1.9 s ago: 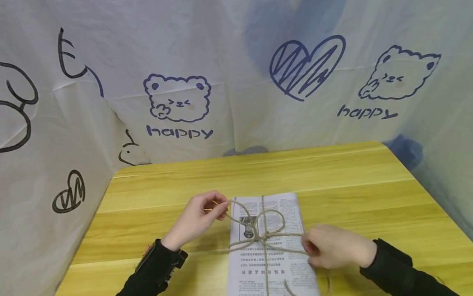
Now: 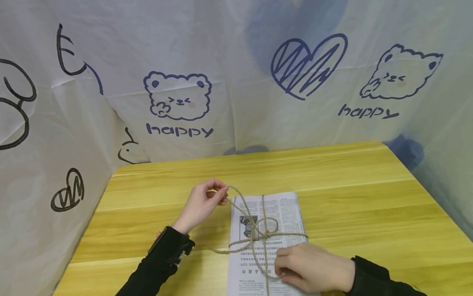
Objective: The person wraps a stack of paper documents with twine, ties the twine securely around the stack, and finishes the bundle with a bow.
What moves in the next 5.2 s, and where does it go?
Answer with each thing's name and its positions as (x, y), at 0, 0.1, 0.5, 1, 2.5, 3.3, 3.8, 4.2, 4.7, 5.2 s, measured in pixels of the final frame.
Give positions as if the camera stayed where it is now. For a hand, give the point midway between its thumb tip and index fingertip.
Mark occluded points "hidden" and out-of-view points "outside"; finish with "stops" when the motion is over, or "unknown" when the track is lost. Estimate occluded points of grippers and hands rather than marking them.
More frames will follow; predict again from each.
tan twine: (258, 236) (258, 236) (260, 236) (261, 236) (263, 236) (264, 235) (264, 233) (266, 232) (268, 235) (267, 236)
left hand: (227, 188) (228, 189) (229, 190) (234, 196) (237, 204) (235, 211) (239, 220) (250, 235) (256, 232) (256, 224)
right hand: (275, 272) (278, 267) (292, 258) (275, 228) (272, 213) (268, 205) (269, 193) (268, 188) (271, 197) (273, 222)

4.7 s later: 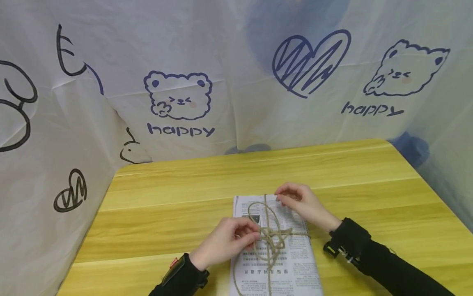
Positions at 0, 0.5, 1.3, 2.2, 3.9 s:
left hand: (258, 232) (258, 224) (262, 223) (236, 225) (210, 223)
right hand: (273, 197) (275, 222) (287, 215) (299, 214) unknown

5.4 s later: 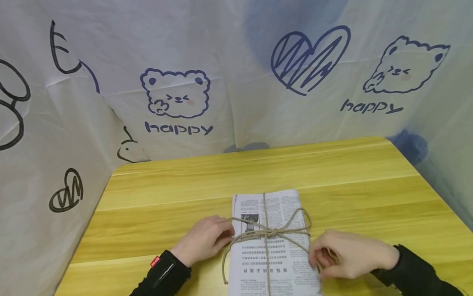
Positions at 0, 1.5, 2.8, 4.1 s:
right hand: (308, 259) (301, 236) (313, 232) (311, 237)

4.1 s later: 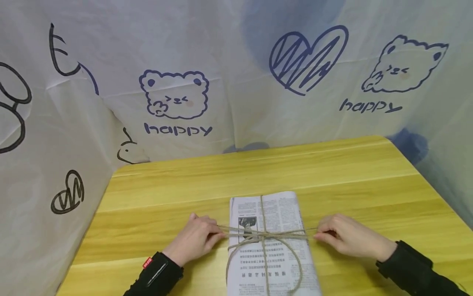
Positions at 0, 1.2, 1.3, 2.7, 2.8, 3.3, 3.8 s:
left hand: (225, 233) (235, 229) (235, 226) (219, 228) stops
right hand: (311, 237) (303, 219) (303, 215) (309, 221) stops

